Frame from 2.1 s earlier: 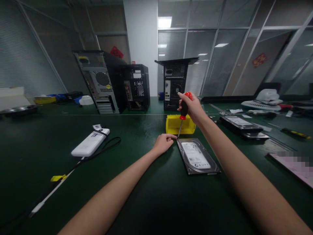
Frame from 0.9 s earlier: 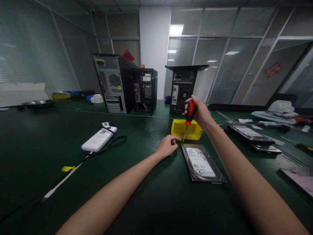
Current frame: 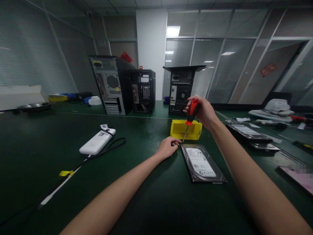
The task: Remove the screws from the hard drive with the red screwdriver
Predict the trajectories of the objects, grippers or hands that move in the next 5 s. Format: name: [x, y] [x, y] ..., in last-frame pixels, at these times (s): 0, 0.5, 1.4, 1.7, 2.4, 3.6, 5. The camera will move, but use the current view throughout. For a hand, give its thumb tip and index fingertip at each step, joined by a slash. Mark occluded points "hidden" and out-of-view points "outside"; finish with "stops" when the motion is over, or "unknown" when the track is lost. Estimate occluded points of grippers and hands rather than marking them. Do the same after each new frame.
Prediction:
right hand: [195, 96]/[190, 100] [189, 99]/[190, 102] [189, 98]/[187, 102] [190, 99]/[188, 102] [189, 101]/[187, 103] [189, 102]/[189, 106] [190, 100]/[183, 100]

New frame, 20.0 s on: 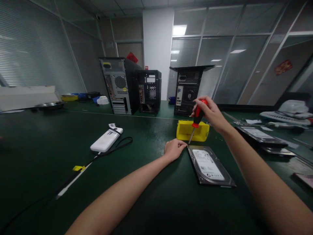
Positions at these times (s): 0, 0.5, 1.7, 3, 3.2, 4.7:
left hand: [186, 145]/[187, 145] [186, 145]/[186, 145] [186, 145]/[187, 145] [185, 144]/[187, 145] [185, 144]/[187, 145] [179, 140]/[180, 144]
right hand: [197, 102]/[196, 102] [198, 102]/[197, 102] [195, 103]/[202, 100] [202, 99]/[201, 102] [201, 100]/[201, 104] [205, 100]/[200, 103]

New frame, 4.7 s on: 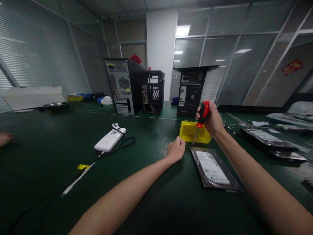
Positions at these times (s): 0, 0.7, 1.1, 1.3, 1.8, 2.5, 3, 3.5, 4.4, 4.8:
left hand: [182, 141]/[183, 145] [185, 147]/[185, 146] [189, 146]/[189, 147] stops
right hand: [209, 100]/[204, 103] [200, 104]/[204, 105] [205, 102]/[198, 104] [203, 103]/[203, 104] [206, 102]/[201, 103] [205, 102]/[204, 105] [210, 100]/[204, 107] [217, 98]/[201, 107] [208, 102]/[208, 111] [209, 101]/[209, 110]

